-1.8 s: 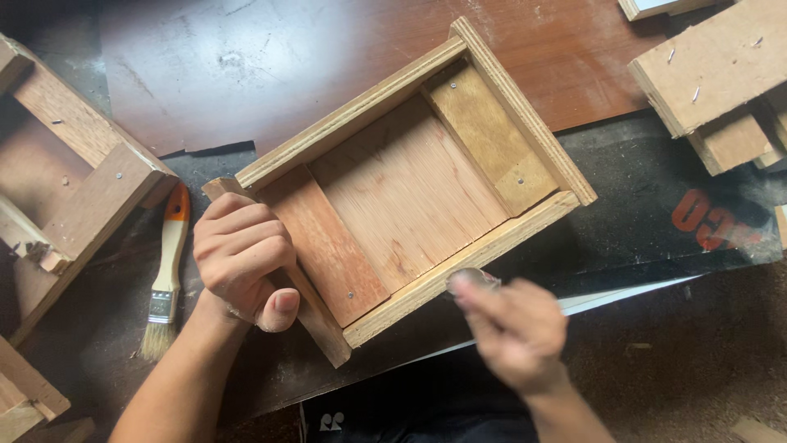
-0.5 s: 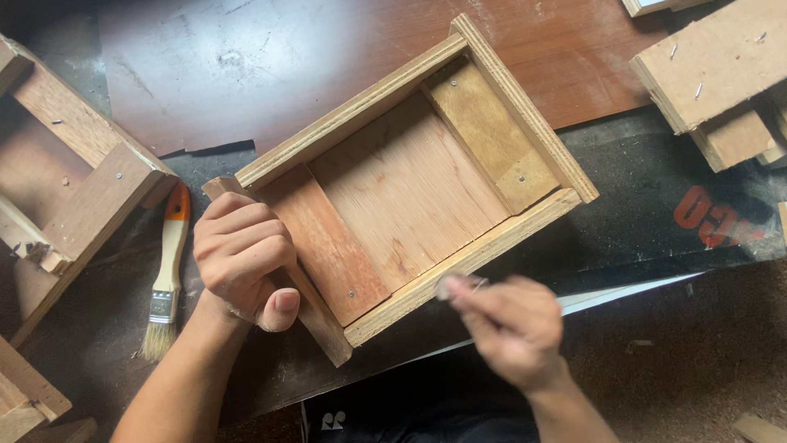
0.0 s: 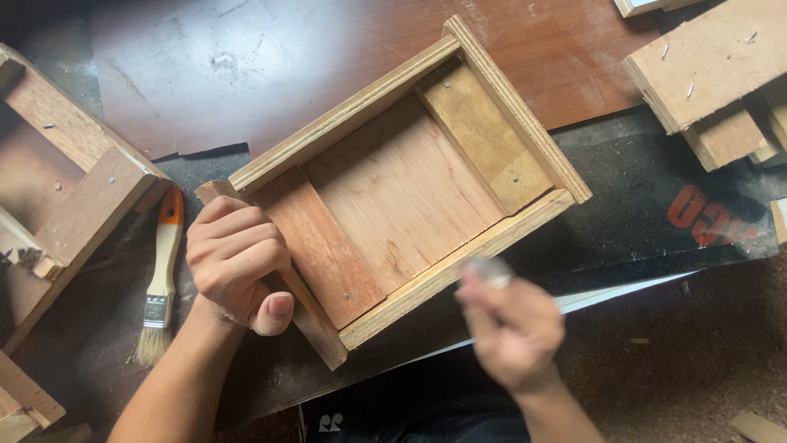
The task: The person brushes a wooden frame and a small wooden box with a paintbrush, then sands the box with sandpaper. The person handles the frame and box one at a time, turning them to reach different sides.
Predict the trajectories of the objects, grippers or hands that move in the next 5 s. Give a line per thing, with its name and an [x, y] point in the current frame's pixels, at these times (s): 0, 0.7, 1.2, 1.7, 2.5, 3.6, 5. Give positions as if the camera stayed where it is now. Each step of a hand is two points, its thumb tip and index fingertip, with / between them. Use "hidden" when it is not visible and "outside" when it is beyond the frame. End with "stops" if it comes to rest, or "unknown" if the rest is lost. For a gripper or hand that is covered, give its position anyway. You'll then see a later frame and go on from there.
small folded sandpaper: [487, 273] [475, 285] [506, 256] [584, 211] [475, 281] [518, 253] [438, 294]
right hand: [468, 295]/[467, 285] [457, 300]/[459, 284] [488, 276]/[490, 261] [559, 228]/[558, 215] [461, 304]/[457, 294] [497, 265]/[499, 248] [426, 314]/[423, 297]

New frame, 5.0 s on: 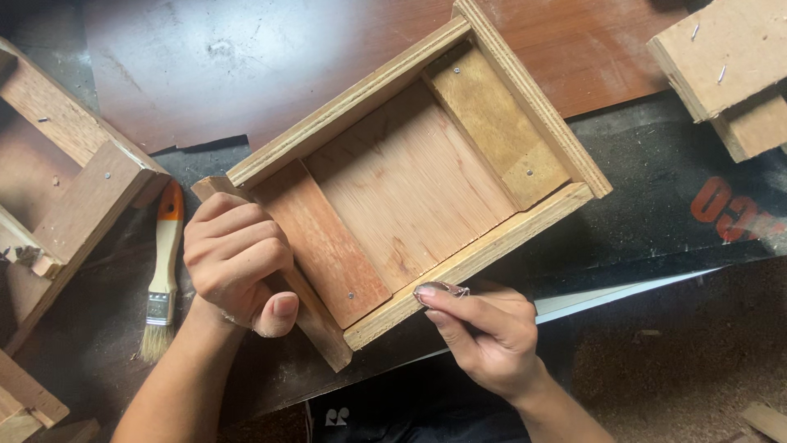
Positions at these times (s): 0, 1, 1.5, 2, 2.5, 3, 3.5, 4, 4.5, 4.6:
shallow wooden box: [403, 188] [409, 183] [408, 181] [405, 183] [402, 190] [396, 185] [394, 194] [388, 192] [390, 198] [392, 191]
small folded sandpaper: [441, 292] [442, 295] [444, 293] [441, 295] [410, 319] [414, 315] [548, 231] [426, 289] [479, 266] [415, 312]
right hand: [429, 312]/[426, 296] [428, 312]/[428, 293] [430, 309]/[431, 292] [428, 315]/[425, 295] [420, 329]/[407, 308] [417, 327]/[404, 308] [520, 239]/[509, 228] [425, 307]/[412, 288] [463, 286]/[458, 265] [412, 327]/[408, 314]

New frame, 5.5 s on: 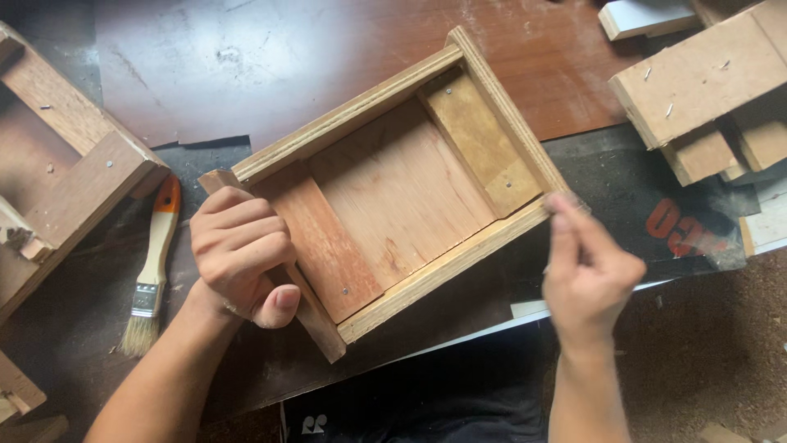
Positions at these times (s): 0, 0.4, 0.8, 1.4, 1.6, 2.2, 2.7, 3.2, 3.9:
shallow wooden box: [391, 198] [389, 197] [405, 204] [446, 281] [449, 263] [438, 211] [430, 193] [433, 191] [422, 186]
small folded sandpaper: [567, 204] [451, 279] [468, 292] [540, 308] [541, 274] [369, 307] [315, 318] [310, 304] [470, 207]
left hand: [300, 277]/[271, 260] [288, 277]/[266, 260] [187, 286]/[253, 269] [100, 273]/[230, 248] [249, 351]/[211, 236] [304, 346]/[255, 223] [299, 328]/[238, 214] [303, 328]/[256, 218] [296, 324]/[246, 212]
right hand: [556, 217]/[556, 198] [443, 290]/[431, 281] [455, 315]/[450, 294] [511, 322]/[522, 293] [510, 295]/[525, 257] [376, 331]/[348, 314] [342, 332]/[300, 315] [330, 324]/[293, 306] [468, 229]/[450, 203]

